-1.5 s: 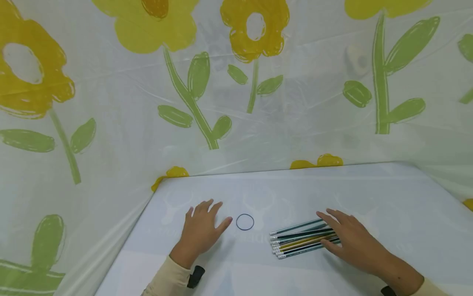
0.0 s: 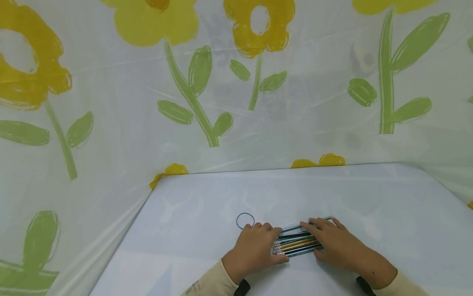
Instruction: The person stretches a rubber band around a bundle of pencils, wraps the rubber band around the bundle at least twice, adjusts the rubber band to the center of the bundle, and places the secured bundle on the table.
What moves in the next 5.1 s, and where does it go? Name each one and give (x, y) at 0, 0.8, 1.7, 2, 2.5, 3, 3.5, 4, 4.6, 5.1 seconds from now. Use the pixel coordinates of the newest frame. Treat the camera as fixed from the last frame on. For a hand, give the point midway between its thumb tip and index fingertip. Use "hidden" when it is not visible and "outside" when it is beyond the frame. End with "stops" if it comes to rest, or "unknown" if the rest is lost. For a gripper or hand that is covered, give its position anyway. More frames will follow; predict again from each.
bundle of pencils: (303, 239) (304, 240) (304, 240) (306, 242) (306, 243) (307, 243) (308, 245) stops
right hand: (305, 243) (306, 242) (309, 244) (311, 245) (310, 245) (310, 244) (311, 246) stops

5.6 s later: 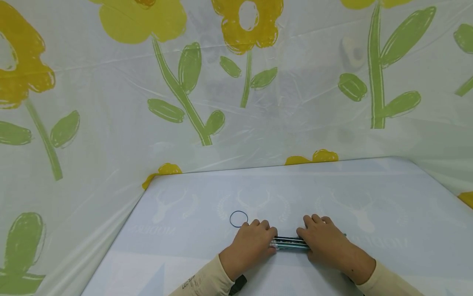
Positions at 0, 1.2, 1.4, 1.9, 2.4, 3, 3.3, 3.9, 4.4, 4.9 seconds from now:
bundle of pencils: (305, 244) (307, 235) (307, 233) (306, 228) (305, 227) (304, 229) (304, 230) (306, 231) (310, 233) (311, 234)
left hand: (274, 245) (273, 242) (273, 239) (286, 222) (284, 210) (266, 198) (264, 198) (265, 199) (271, 202) (271, 202)
right hand: (305, 248) (303, 238) (303, 234) (301, 229) (301, 229) (300, 232) (299, 233) stops

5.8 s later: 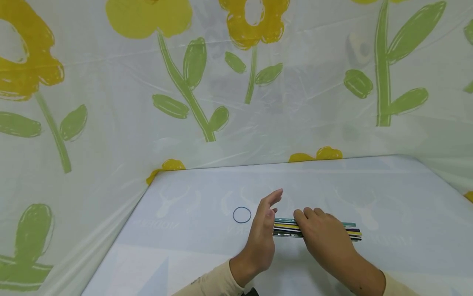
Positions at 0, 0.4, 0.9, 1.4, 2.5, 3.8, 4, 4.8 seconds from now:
left hand: (277, 200) (279, 200) (288, 211) (286, 213) (280, 208) (272, 201) stops

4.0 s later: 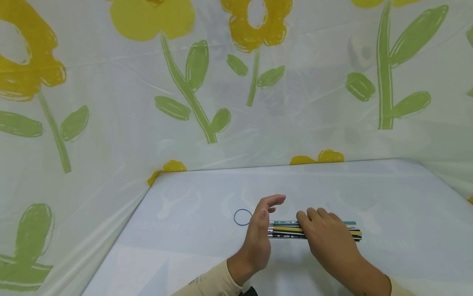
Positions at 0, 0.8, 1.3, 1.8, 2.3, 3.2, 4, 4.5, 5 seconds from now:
blue rubber band: (242, 217) (242, 217) (242, 217) (242, 217) (243, 217) (246, 223) (252, 221) (265, 212) (269, 211)
left hand: (274, 204) (274, 202) (255, 189) (243, 212) (236, 218) (239, 221) (245, 214) (259, 210) (264, 209)

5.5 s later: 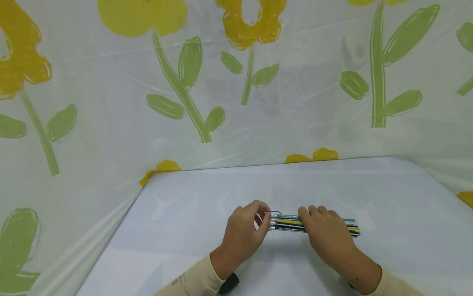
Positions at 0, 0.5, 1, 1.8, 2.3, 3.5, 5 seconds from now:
bundle of pencils: (313, 224) (319, 220) (321, 218) (319, 219) (318, 219) (318, 214) (311, 219)
blue rubber band: (273, 216) (278, 214) (283, 214) (285, 218) (286, 221) (285, 214) (281, 220)
left hand: (268, 215) (271, 219) (276, 224) (284, 231) (288, 240) (282, 232) (270, 216)
right hand: (308, 226) (311, 221) (313, 218) (309, 221) (310, 221) (310, 214) (303, 221)

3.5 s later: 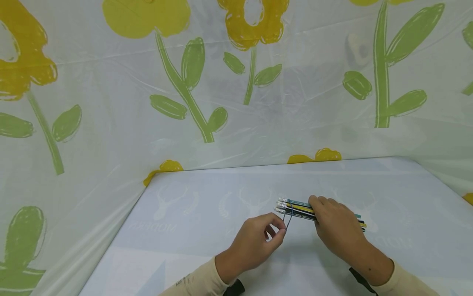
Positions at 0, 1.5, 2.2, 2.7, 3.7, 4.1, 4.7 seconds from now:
bundle of pencils: (321, 215) (314, 219) (314, 224) (317, 227) (321, 225) stops
blue rubber band: (287, 214) (283, 220) (282, 226) (281, 229) (282, 220) (282, 216) (282, 215)
left hand: (284, 232) (272, 217) (271, 220) (272, 222) (276, 216) (277, 213) (280, 217)
right hand: (312, 215) (305, 221) (308, 226) (310, 231) (312, 227) (310, 225) (311, 222)

